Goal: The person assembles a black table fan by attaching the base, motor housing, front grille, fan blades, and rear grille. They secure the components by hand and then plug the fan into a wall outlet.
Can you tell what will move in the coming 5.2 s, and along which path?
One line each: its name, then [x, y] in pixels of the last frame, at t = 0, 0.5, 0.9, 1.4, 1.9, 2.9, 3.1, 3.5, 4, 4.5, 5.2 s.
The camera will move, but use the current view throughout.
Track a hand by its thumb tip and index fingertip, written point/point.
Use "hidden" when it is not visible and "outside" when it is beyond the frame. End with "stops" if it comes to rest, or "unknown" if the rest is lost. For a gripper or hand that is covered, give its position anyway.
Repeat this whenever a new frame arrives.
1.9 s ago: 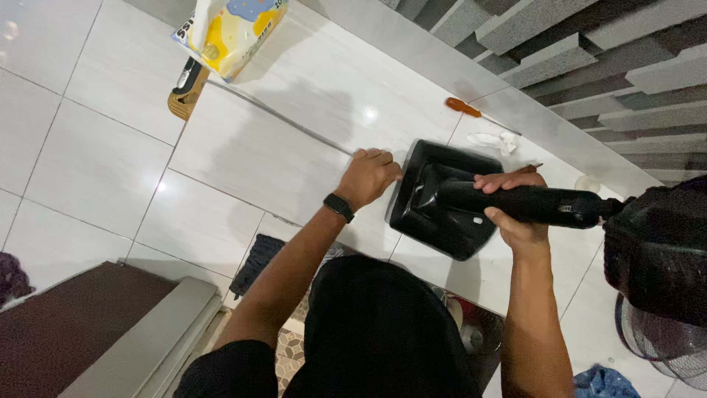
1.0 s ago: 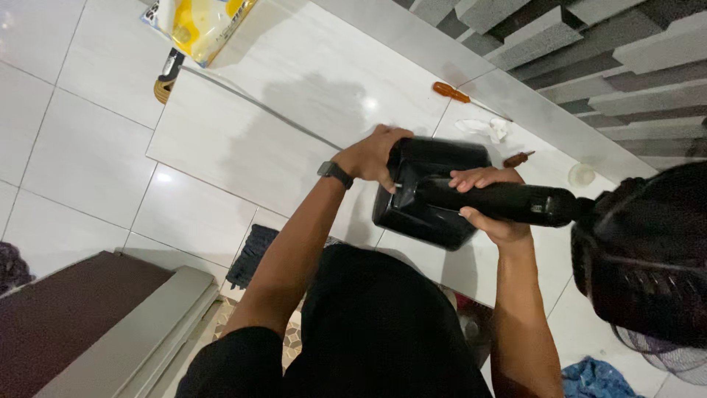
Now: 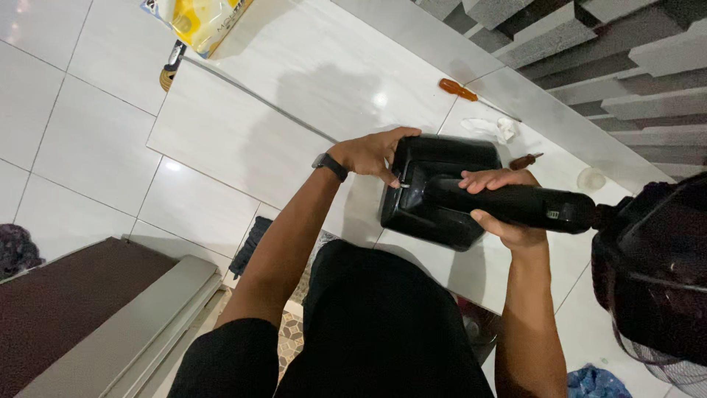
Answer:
black table fan body (base, neck and motor): [558, 210] [549, 209] [546, 210] [556, 213] [555, 173] [533, 163] [524, 158] [515, 145] [519, 120] [529, 126] [524, 136]
left hand: [396, 189]/[421, 132] [399, 189]/[420, 132] [413, 184]/[423, 131] [422, 204]/[403, 145] [435, 206]/[465, 150] [442, 200]/[460, 125] [442, 204]/[468, 127] [450, 210]/[473, 125] [459, 150]/[463, 134] [459, 148]/[468, 126] [451, 148]/[466, 121]
right hand: [473, 215]/[493, 187] [464, 212]/[480, 187] [464, 210]/[483, 185] [462, 203]/[495, 182] [469, 195]/[489, 150] [449, 210]/[470, 178] [454, 212]/[474, 169] [484, 175]/[483, 172] [491, 174]/[482, 173] [497, 172]/[492, 171] [491, 167]/[491, 163]

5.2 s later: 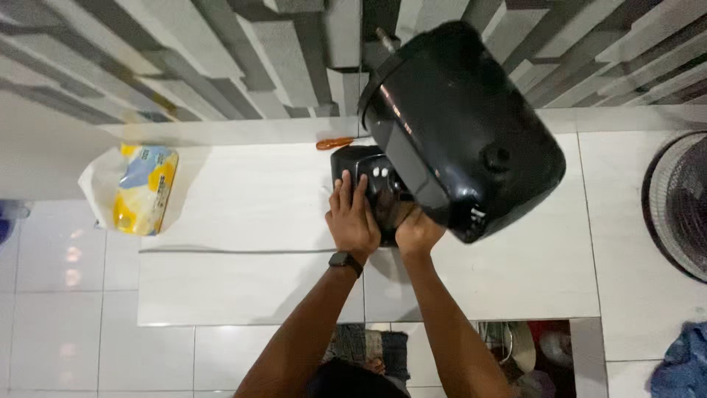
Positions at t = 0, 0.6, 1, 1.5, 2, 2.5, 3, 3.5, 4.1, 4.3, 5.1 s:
black table fan body (base, neck and motor): [425, 160] [414, 147] [425, 168] [423, 167] [429, 165] [417, 155] [418, 165] [398, 151] [394, 150] [395, 150] [411, 161]
left hand: [364, 204]/[362, 178] [361, 204]/[351, 180] [371, 210]/[366, 181] [374, 206]/[363, 175] [371, 200]/[364, 170] [371, 200]/[363, 171] [423, 221]/[400, 189] [417, 207]/[399, 180] [377, 260]/[368, 259] [377, 253]/[365, 251] [377, 254]/[366, 249]
right hand: [419, 199]/[421, 193] [411, 205]/[403, 192] [370, 218]/[390, 213] [372, 220]/[396, 205] [376, 214]/[402, 208] [382, 234]/[397, 201] [414, 259]/[406, 250] [403, 246]/[401, 241] [399, 250]/[404, 238] [397, 247]/[401, 238] [386, 253]/[403, 248]

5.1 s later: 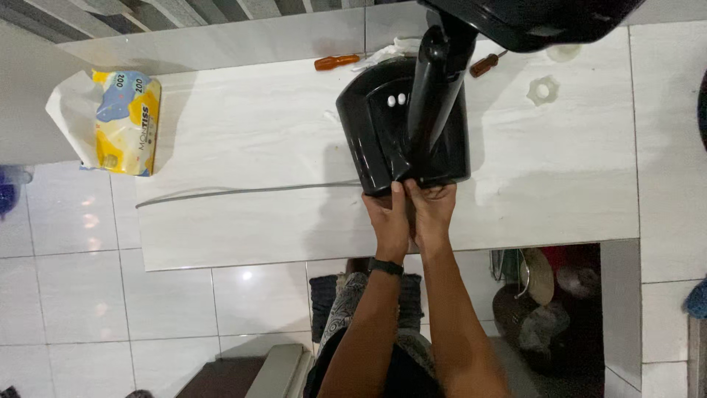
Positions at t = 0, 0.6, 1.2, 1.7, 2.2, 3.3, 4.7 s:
black table fan body (base, neck and motor): [442, 66] [427, 61] [440, 62] [416, 57] [440, 81] [394, 142] [254, 171]
rear wire fan grille: [703, 111] [703, 111] [703, 111] [703, 111] [703, 111] [703, 111] outside
left hand: [399, 182]/[385, 178] [398, 157]/[397, 160] [405, 161]/[405, 157] [372, 188]/[387, 176] [394, 204]/[366, 190] [341, 118]/[334, 97] outside
right hand: [408, 182]/[427, 177] [408, 166]/[423, 154] [440, 157]/[429, 159] [451, 157]/[424, 176] [436, 173]/[409, 186] [647, 185]/outside outside

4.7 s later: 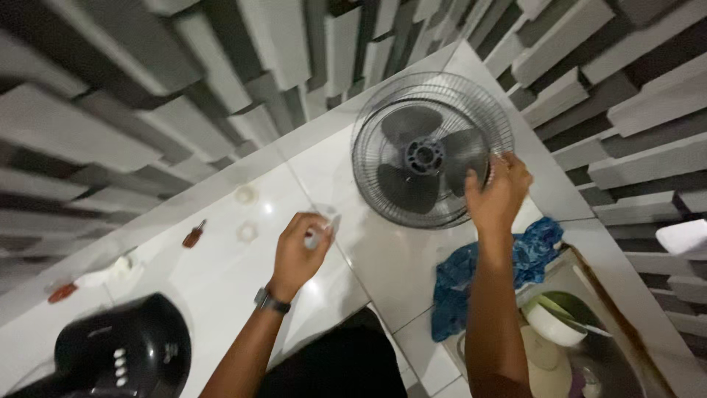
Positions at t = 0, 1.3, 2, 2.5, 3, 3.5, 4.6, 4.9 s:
rear wire fan grille: [433, 149] [278, 193] outside outside outside outside outside outside
left hand: [330, 231]/[323, 224] [191, 304]/[156, 310] outside outside outside outside outside outside
right hand: [471, 174]/[493, 154] [402, 158]/[408, 141] [101, 255]/[90, 231] [28, 293]/[14, 271] [47, 344]/[35, 327] [5, 345]/outside outside outside

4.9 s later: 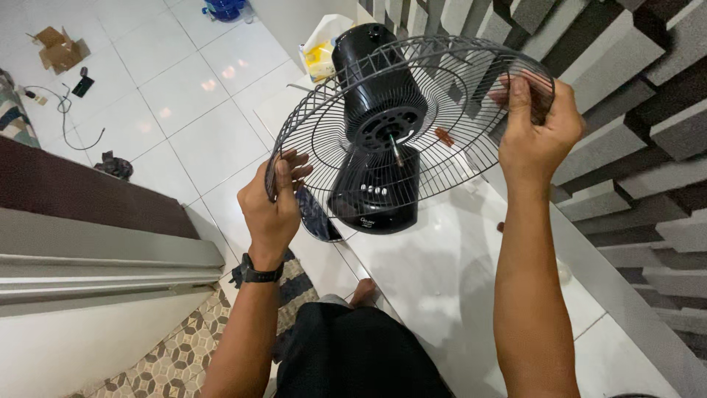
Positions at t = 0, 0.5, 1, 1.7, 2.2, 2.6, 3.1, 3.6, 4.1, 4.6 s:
rear wire fan grille: [392, 128] [389, 127] [388, 127] [382, 121] [386, 115] [380, 117] [385, 124] [379, 115] stops
white plastic lock nut ring: hidden hidden hidden hidden [529, 272] [481, 230] [385, 155] [373, 126] stops
left hand: [285, 161]/[293, 151] [282, 162]/[292, 156] [287, 166]/[293, 160] [293, 162]/[300, 153] [301, 153]/[298, 143] [297, 158]/[294, 149] [290, 158]/[288, 148] [284, 162]/[277, 146] stops
right hand: [519, 79]/[520, 78] [515, 81]/[520, 79] [509, 91]/[523, 78] [538, 250]/[545, 244] [508, 272]/[537, 265] [465, 224]/[496, 212] [371, 162]/[399, 137] [358, 134]/[388, 116] [360, 130]/[382, 125] [352, 130]/[387, 127]

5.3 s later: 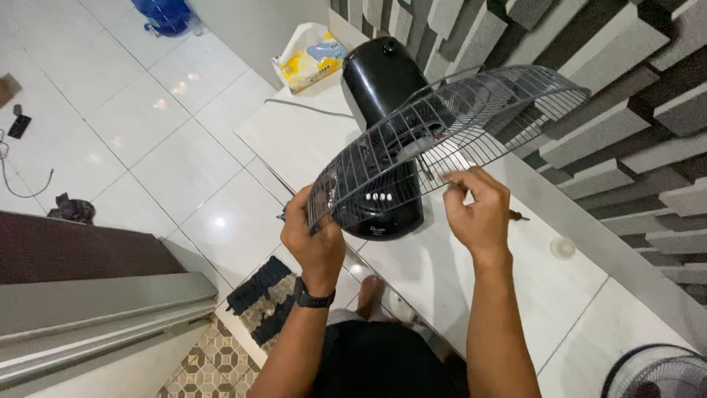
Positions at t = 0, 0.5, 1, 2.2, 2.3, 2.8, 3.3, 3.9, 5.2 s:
left hand: [320, 205]/[316, 187] [319, 205]/[312, 190] [317, 205]/[311, 190] [320, 203]/[313, 190] [321, 204]/[314, 188] [324, 203]/[319, 187] [327, 194]/[348, 161] [379, 118]/[423, 83] [382, 115]/[421, 81]
right hand: [451, 186]/[442, 168] [450, 185]/[455, 148] [432, 205]/[426, 174] [406, 162]/[432, 139] [403, 156]/[432, 142] [402, 154]/[436, 139] [409, 156]/[437, 147] [407, 139]/[414, 158] [404, 138]/[426, 130]

